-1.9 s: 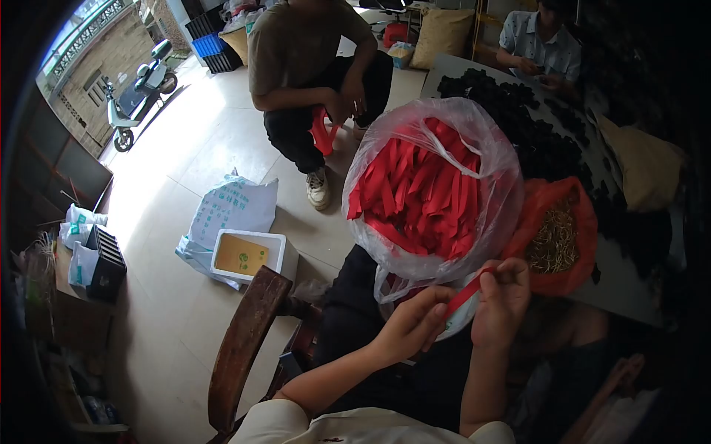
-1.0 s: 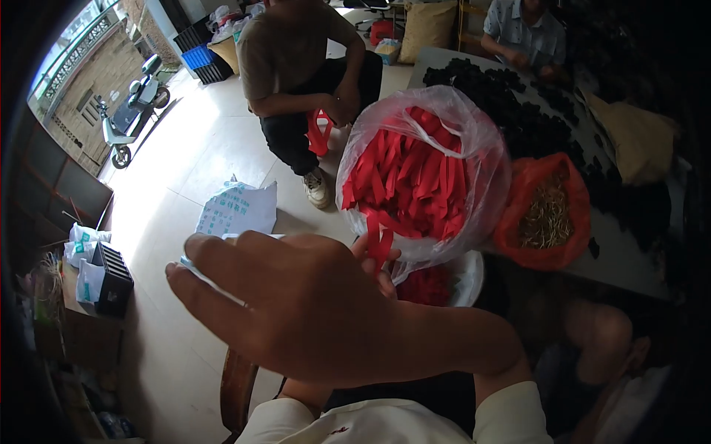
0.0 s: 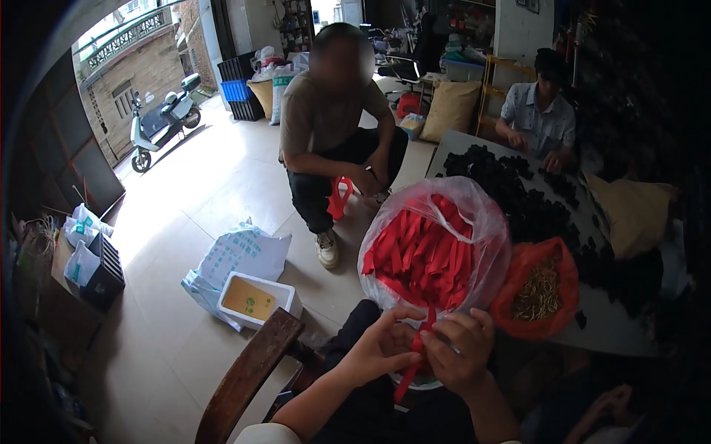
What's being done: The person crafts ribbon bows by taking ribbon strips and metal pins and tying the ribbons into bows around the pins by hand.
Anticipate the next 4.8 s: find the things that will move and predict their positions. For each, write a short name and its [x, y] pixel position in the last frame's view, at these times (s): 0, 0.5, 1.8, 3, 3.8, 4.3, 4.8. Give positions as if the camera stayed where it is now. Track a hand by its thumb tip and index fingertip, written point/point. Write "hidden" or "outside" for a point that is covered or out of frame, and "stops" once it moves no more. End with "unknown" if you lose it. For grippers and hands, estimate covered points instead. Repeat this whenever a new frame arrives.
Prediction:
red ribbon strip: [421, 344] [415, 358] [409, 367] [417, 368] [436, 367] [411, 350] [424, 364]
gold metal pin: hidden hidden hidden hidden [508, 301] [479, 326] [443, 352]
left hand: [418, 354]/[422, 315] [414, 358]/[415, 352] [416, 370]/[418, 359] [416, 368]/[417, 363] [436, 366]/[439, 359] [422, 350]/[425, 347] [427, 364]/[427, 363]
right hand: [428, 343]/[431, 337] [422, 356]/[424, 349] [435, 360]/[432, 352] [537, 289]/[540, 286] [517, 306]/[518, 302] [442, 371]/[441, 366] [451, 349]/[448, 346]

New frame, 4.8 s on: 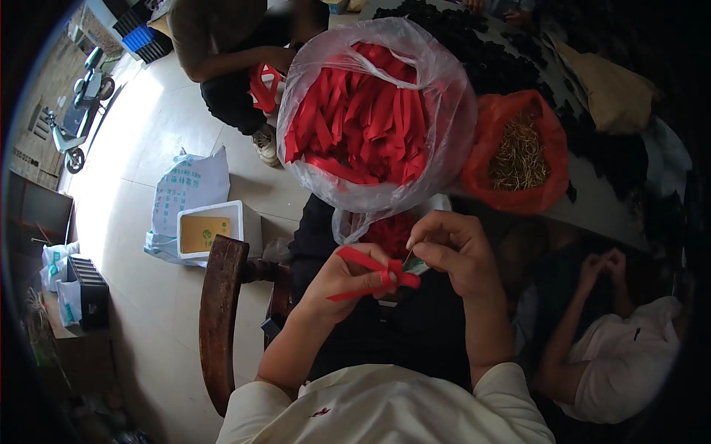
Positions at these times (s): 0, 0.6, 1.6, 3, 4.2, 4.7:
red ribbon strip: [386, 274] [376, 260] [388, 267] [397, 261] [393, 262] [398, 271]
gold metal pin: [408, 256] hidden [405, 256] [400, 252] [389, 248] [397, 264]
left hand: [389, 275]/[390, 271] [379, 263]/[384, 255] [391, 279]/[385, 260] [380, 262]/[386, 264] [391, 274]/[385, 270] [385, 282]/[376, 283]
right hand: [418, 250]/[412, 247] [391, 232]/[381, 230] [398, 277]/[410, 270] [413, 255]/[413, 252] [401, 256]/[408, 259] [416, 269]/[424, 275]

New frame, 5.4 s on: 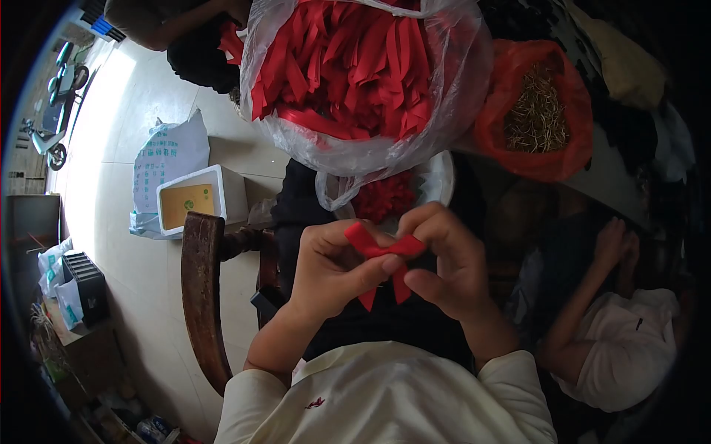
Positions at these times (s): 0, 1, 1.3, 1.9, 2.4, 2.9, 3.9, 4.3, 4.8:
red ribbon strip: [388, 251] [388, 201] hidden hidden hidden hidden hidden hidden hidden
red ribbon strip: hidden hidden hidden [404, 100] [385, 165] [368, 324] [387, 210] [389, 232] [396, 241]
left hand: [396, 259]/[395, 245] [364, 233]/[367, 200] [349, 233]/[362, 221] [352, 230]/[367, 216] [366, 254]/[377, 239] [345, 207]/[368, 188] [371, 239]/[378, 196] [383, 249]/[378, 206] [388, 251]/[389, 243]
right hand: [402, 268]/[406, 254] [420, 204]/[427, 196] [407, 112]/[409, 105] [412, 113]/[425, 117] [379, 268]/[380, 244] [440, 285]/[443, 271] [390, 230]/[397, 201] [403, 241]/[404, 233] [403, 247]/[403, 238]

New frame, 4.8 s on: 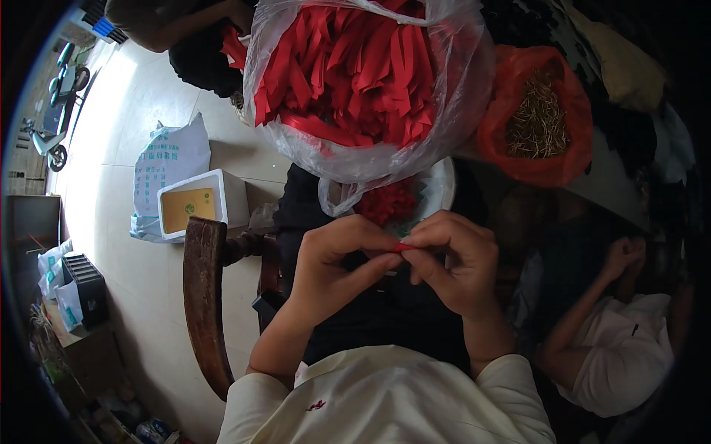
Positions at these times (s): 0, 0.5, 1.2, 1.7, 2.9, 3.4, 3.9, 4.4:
red ribbon strip: [400, 248] [384, 273] [385, 261] [398, 272] [357, 216] [393, 238] [392, 228] [404, 254]
gold metal pin: hidden hidden hidden hidden [410, 206] [416, 225] [408, 228] [409, 236]
left hand: [393, 257]/[393, 250] [364, 226]/[363, 220] [389, 265]/[389, 240] [394, 274]/[398, 265] [377, 207]/[381, 198] [400, 237]/[404, 228] [394, 231]/[390, 216] [402, 259]/[405, 237]
right hand: [407, 254]/[407, 245] [399, 288]/[406, 279] [410, 256]/[412, 242] [529, 126]/[532, 123] [420, 227]/[422, 220] [426, 217]/[421, 207] [417, 239]/[413, 217] [417, 242]/[422, 239]

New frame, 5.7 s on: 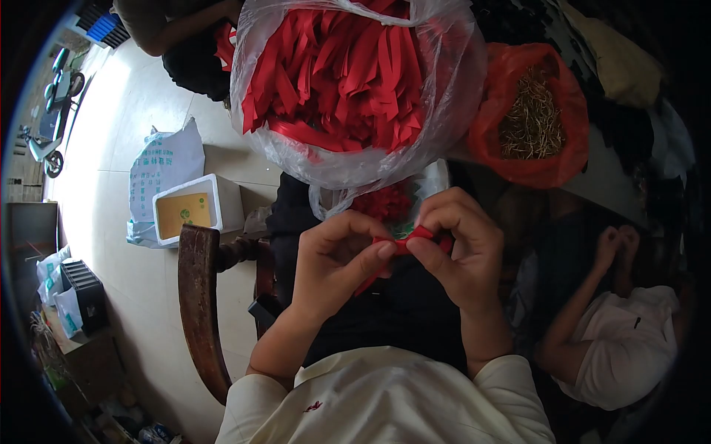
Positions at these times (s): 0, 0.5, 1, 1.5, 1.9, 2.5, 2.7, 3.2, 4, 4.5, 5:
red ribbon strip: [404, 243] [401, 245] [400, 252] [402, 244] [397, 265] [394, 256] [395, 253] [400, 257] [388, 241] [406, 260] [382, 204]
gold metal pin: [400, 234] [399, 235] [398, 236] [398, 237] [397, 243] [395, 250] [397, 245] hidden hidden hidden hidden
left hand: [387, 247]/[388, 238] [394, 257]/[389, 242] [397, 267]/[393, 250] [395, 261]/[385, 250] [387, 269]/[380, 272] [385, 264]/[378, 259] [382, 244]/[378, 244] [396, 268]/[394, 254] [398, 249]/[396, 240] [401, 268]/[393, 272] [366, 232]/[368, 210]
right hand: [408, 245]/[425, 236] [405, 248]/[425, 236] [404, 252]/[423, 243] [413, 239]/[411, 236] [410, 262]/[416, 259] [405, 255]/[410, 253] [404, 256]/[411, 249] [412, 254]/[418, 250] [402, 259]/[400, 257] [408, 257]/[415, 253] [404, 204]/[411, 193]

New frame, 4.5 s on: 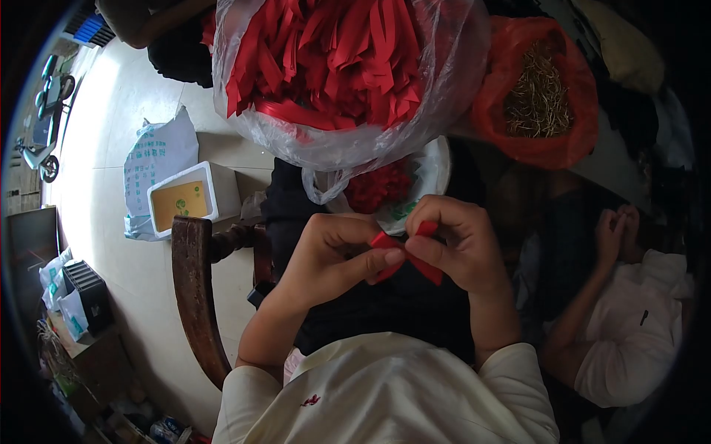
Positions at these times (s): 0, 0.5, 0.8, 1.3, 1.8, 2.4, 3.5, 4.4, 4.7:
red ribbon strip: [405, 249] [378, 186] hidden hidden hidden hidden hidden hidden hidden
red ribbon strip: hidden hidden hidden [350, 233] [395, 233] [422, 218] [378, 233] [384, 270] [377, 254]
left hand: [400, 258]/[391, 262] [361, 218]/[363, 193] [345, 226]/[357, 211] [225, 221]/[243, 182] [389, 234]/[412, 222] [372, 242]/[403, 226] [379, 249]/[375, 240] [389, 270]/[386, 239] [380, 258]/[379, 239]
right hand: [408, 245]/[416, 241] [403, 186]/[410, 174] [391, 98]/[399, 83] [409, 248]/[413, 229] [407, 215]/[414, 212] [473, 159]/[484, 157] [394, 240]/[390, 233] [402, 248]/[396, 242] [404, 257]/[402, 244]

